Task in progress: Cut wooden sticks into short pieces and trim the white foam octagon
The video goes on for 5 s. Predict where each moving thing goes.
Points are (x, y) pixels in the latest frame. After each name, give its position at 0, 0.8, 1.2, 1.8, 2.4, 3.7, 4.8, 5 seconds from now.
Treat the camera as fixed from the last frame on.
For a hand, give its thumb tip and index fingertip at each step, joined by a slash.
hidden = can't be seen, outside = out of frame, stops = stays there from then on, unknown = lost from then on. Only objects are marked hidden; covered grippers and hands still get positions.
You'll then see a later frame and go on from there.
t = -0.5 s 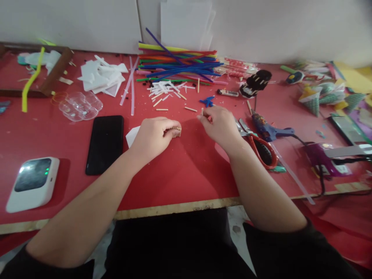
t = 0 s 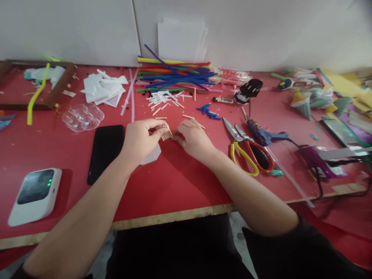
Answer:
bundle of short wooden sticks: (166, 133) (166, 136) (166, 136) (170, 136) stops
left hand: (165, 129)/(168, 127) (167, 130)/(167, 129) (167, 130)/(167, 130) (172, 133)/(175, 133) (173, 135)/(176, 129) (174, 134)/(177, 131) (172, 134)/(171, 131) (172, 135)/(171, 131)
right hand: (174, 137)/(175, 138) (186, 132)/(184, 133) (188, 135)/(185, 139) (178, 136)/(174, 140) (173, 139)/(175, 142) (178, 137)/(177, 142) (174, 137)/(173, 141) (174, 137)/(172, 141)

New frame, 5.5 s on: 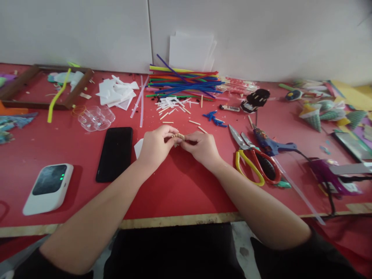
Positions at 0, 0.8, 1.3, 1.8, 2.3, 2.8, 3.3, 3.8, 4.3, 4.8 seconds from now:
bundle of short wooden sticks: (178, 139) (178, 140) (182, 144) (177, 138) (177, 139) (178, 139) (176, 133) (180, 135) (174, 129) (191, 129)
white foam octagon: (139, 148) (139, 148) (139, 148) (139, 148) (139, 148) (139, 148) (139, 148) (139, 148) (139, 148) (157, 149)
left hand: (178, 138)/(177, 135) (178, 140)/(180, 133) (180, 142)/(187, 139) (175, 135)/(179, 136) (177, 137)/(182, 138) (178, 137)/(184, 139) (175, 129)/(176, 128) (178, 134)/(181, 128) (169, 130)/(170, 117) (162, 160)/(154, 131)
right hand: (181, 142)/(177, 144) (178, 141)/(178, 145) (177, 145)/(178, 149) (201, 129)/(201, 125) (177, 111)/(176, 108) (165, 105)/(176, 87) (180, 139)/(177, 139) (180, 141)/(180, 144) (182, 137)/(176, 136) (195, 134)/(196, 132)

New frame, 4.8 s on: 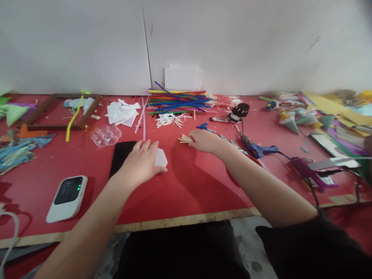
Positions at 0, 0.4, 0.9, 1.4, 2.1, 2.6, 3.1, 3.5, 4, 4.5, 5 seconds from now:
white foam octagon: (159, 158) (165, 159) (171, 161) (172, 148) (170, 144) (170, 142) (172, 139) (178, 144) (180, 147) (176, 146) (178, 153)
blue hot glue gun: (253, 149) (253, 149) (253, 147) (241, 147) (219, 147) (221, 143) (220, 141) (206, 153) (201, 154) (228, 132) (263, 150)
left hand: (163, 168)/(156, 143) (167, 168)/(164, 149) (175, 173)/(168, 155) (173, 146)/(169, 140) (166, 142)/(162, 137) (162, 140)/(160, 135) (166, 144)/(159, 139) (173, 148)/(170, 141) (174, 151)/(173, 143) (169, 147)/(165, 144) (170, 149)/(168, 141)
right hand: (191, 144)/(191, 142) (205, 127)/(212, 136) (262, 152)/(259, 146) unknown

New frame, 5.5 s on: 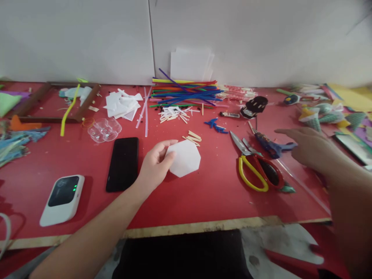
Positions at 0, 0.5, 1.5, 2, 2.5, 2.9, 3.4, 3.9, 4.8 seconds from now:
white foam octagon: (183, 158) (181, 173) (180, 168) (181, 173) stops
teal and black craft knife: (281, 184) (272, 175) (259, 160) (249, 168) (238, 165) (214, 176) (215, 179) stops
yellow-handled scissors: (248, 163) (248, 163) (234, 164) (234, 160) (247, 151) stops
red-handled scissors: (264, 165) (267, 156) (249, 170) (244, 163) (260, 157) stops
left hand: (177, 151)/(176, 143) (176, 163)/(180, 153) (184, 183)/(181, 169) (190, 188)/(182, 174) (196, 194)/(188, 171) (193, 189)/(191, 170) stops
right hand: (294, 142)/(276, 132) (259, 162)/(262, 160) (257, 166)/(258, 156) (243, 178)/(243, 166) (233, 170)/(230, 165) (212, 180)/(200, 165) (211, 180)/(194, 169) stops

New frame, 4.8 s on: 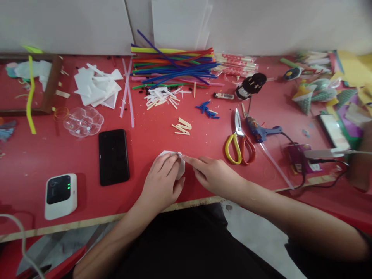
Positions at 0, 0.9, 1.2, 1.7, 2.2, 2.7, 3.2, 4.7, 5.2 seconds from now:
white foam octagon: (173, 163) (173, 163) (173, 163) (173, 163) (170, 163) (168, 169) (171, 169) (176, 170) (176, 170)
teal and black craft knife: (199, 172) (199, 172) (202, 175) (205, 179) (217, 179) (205, 178) (206, 172) (198, 175) (196, 175)
left hand: (180, 177)/(183, 160) (180, 176)/(181, 159) (179, 176)/(182, 159) (180, 176)/(181, 161) (169, 178)/(172, 154) (176, 184)/(157, 160) (179, 189)/(167, 167) (179, 185)/(181, 168) (177, 182)/(180, 165)
right hand: (196, 170)/(184, 158) (197, 170)/(182, 158) (200, 173)/(184, 161) (203, 178)/(189, 164) (213, 179)/(201, 164) (202, 179)/(190, 164) (202, 172)/(192, 157) (195, 174)/(181, 160) (196, 173)/(181, 161)

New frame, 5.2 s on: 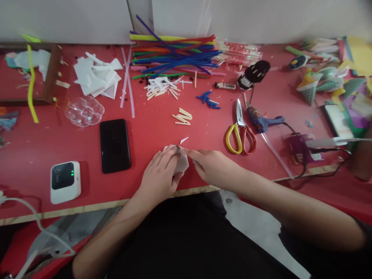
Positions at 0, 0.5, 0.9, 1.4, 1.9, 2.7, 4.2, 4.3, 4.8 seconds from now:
teal and black craft knife: (197, 164) (206, 170) (213, 174) (211, 165) (214, 162) (204, 166) stops
left hand: (178, 171)/(180, 154) (178, 172)/(181, 156) (177, 175)/(180, 156) (157, 171)/(157, 147) (177, 167)/(168, 142) (179, 178)/(179, 162) (184, 182)/(170, 160) (184, 181)/(172, 159) (176, 177)/(175, 156)
right hand: (197, 162)/(182, 150) (203, 168)/(188, 155) (210, 172)/(194, 160) (208, 166)/(193, 154) (209, 162)/(195, 149) (202, 168)/(187, 154) (199, 166)/(183, 152) (200, 165)/(183, 151) (201, 165)/(186, 151)

